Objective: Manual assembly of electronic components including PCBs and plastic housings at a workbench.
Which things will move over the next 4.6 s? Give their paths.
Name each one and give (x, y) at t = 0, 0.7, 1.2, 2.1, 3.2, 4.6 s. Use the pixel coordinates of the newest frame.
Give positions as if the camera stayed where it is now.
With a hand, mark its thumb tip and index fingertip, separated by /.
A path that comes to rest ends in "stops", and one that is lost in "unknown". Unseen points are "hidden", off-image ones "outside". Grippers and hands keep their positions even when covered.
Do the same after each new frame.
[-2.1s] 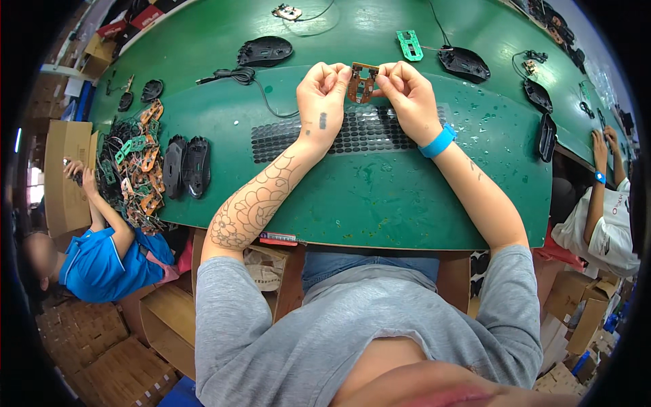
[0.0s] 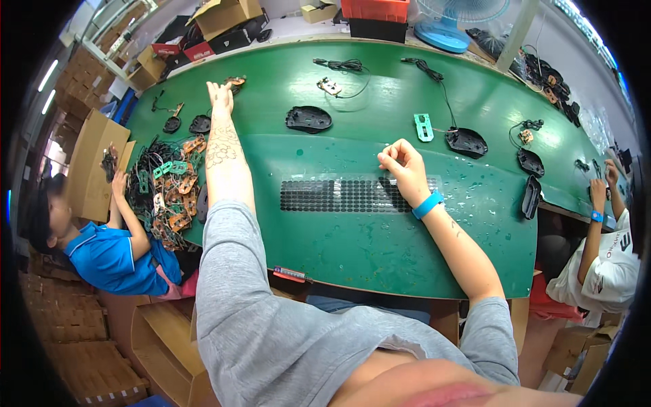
brown circuit board with black cable: (235, 83) (260, 86) stops
left hand: (227, 82)/(217, 79) (267, 92)/(262, 81) (384, 198)/(383, 163) (383, 196)/(382, 174) (382, 192)/(386, 181) (383, 192)/(382, 188)

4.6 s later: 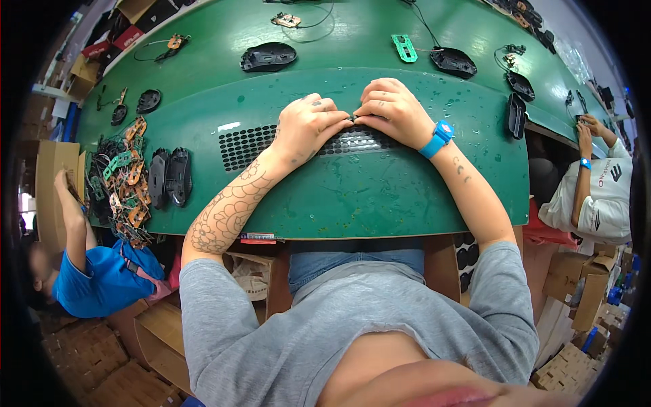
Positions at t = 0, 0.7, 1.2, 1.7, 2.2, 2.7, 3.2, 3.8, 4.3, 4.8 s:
clear sheet of black adhesive pads: (317, 140) (314, 136) (316, 132) (316, 131) (316, 128) (315, 128) (315, 123) (314, 120) (312, 115) (310, 114)
left hand: (346, 124)/(345, 119) (341, 117)/(339, 111) (339, 117)/(337, 113) (340, 117)/(338, 112) (338, 117)/(335, 111) (333, 115)/(333, 108) (333, 111)/(331, 106) (334, 108)/(331, 103) (328, 106)/(326, 100) (327, 106)/(325, 99)
right hand: (360, 120)/(360, 114) (370, 116)/(368, 108) (369, 113)/(367, 108) (374, 113)/(373, 105) (378, 110)/(376, 104) (381, 109)/(378, 99) (391, 109)/(380, 93) (389, 103)/(383, 94) (384, 96)/(381, 90) (386, 93)/(382, 86)

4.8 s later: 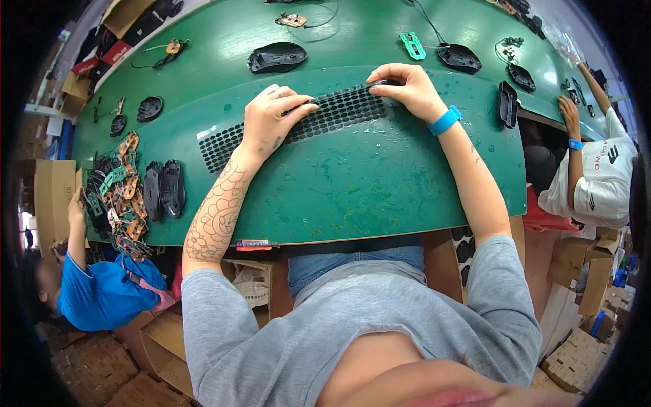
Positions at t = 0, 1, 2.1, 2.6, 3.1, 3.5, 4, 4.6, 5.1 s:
brown and green circuit board with black cable: (121, 105) (121, 105) (121, 105) (121, 105) (121, 105) (121, 105) (123, 108) (151, 82) (99, 59)
clear sheet of black adhesive pads: (295, 118) (303, 119) (304, 123) (303, 130) (288, 135) stops
right hand: (371, 91)/(367, 85) (374, 88)/(370, 81) (381, 85)/(376, 77) (335, 98)/(329, 91) (328, 104)/(320, 96) (326, 107)/(320, 101) (325, 108)/(322, 106) (328, 113)/(325, 109) (314, 107)/(312, 103)

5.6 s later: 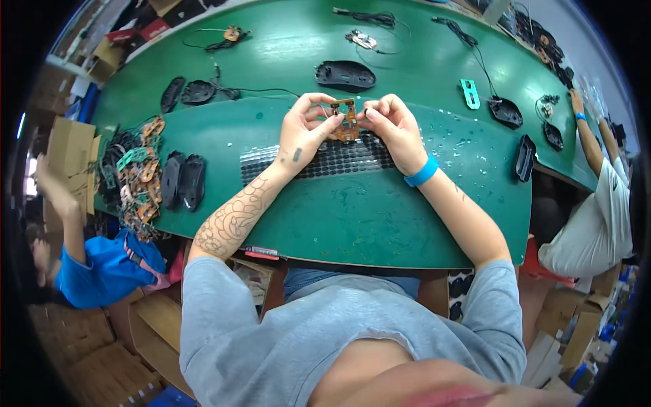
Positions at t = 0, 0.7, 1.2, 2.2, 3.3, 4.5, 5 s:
brown and green circuit board with black cable: (344, 120) (352, 125) (352, 124) (370, 102) (347, 113) (172, 72) (172, 72)
left hand: (342, 119)/(334, 102) (347, 127)/(339, 108) (347, 127)/(339, 108) (349, 134)/(344, 131) (340, 110)/(322, 119) (148, 56)/(147, 54) (174, 87)/(169, 101)
right hand: (373, 114)/(386, 117) (366, 119)/(383, 122) (364, 119)/(378, 120) (384, 100)/(395, 106) (363, 116)/(380, 122) (361, 112)/(361, 106) (364, 110)/(363, 104)

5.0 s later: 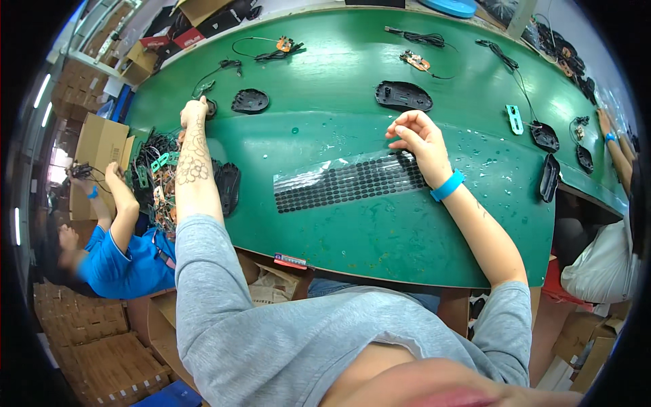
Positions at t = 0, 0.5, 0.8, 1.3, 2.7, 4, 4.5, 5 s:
clear sheet of black adhesive pads: (352, 181) (352, 181) (359, 166) (353, 151) (343, 159) (329, 148) stops
left hand: (204, 96)/(199, 110) (336, 125)/(338, 107) (394, 166)/(392, 129) (378, 154)/(370, 127) (378, 145)/(377, 138) (458, 266)/(494, 256) (482, 271)/(518, 261) (483, 268)/(517, 261)
right hand: (398, 129)/(396, 122) (397, 123)/(394, 117) (411, 113)/(409, 106) (402, 137)/(400, 117) (397, 145)/(392, 136) (430, 293)/(435, 292) (448, 276)/(454, 286) (455, 272)/(466, 274)

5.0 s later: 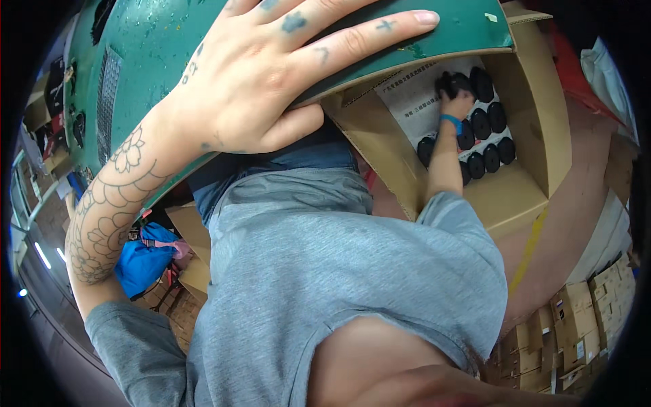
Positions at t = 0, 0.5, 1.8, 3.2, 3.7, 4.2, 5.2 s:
stack of black mouse shells: (450, 85) (442, 86) (417, 98) (94, 174) (96, 171) (96, 171) hidden
stack of black mouse shells: hidden hidden hidden hidden hidden (445, 182) (435, 134)
left hand: (332, 83)/(428, 22) (334, 78)/(424, 26) (385, 68)/(465, 28) (254, 121)/(251, 104) (235, 127)/(234, 113) (266, 217)/(275, 208) (118, 214)/(119, 193)
right hand: (443, 95)/(461, 94) (437, 88)/(457, 89) (461, 106)/(447, 105) (96, 179)/(81, 168) unknown

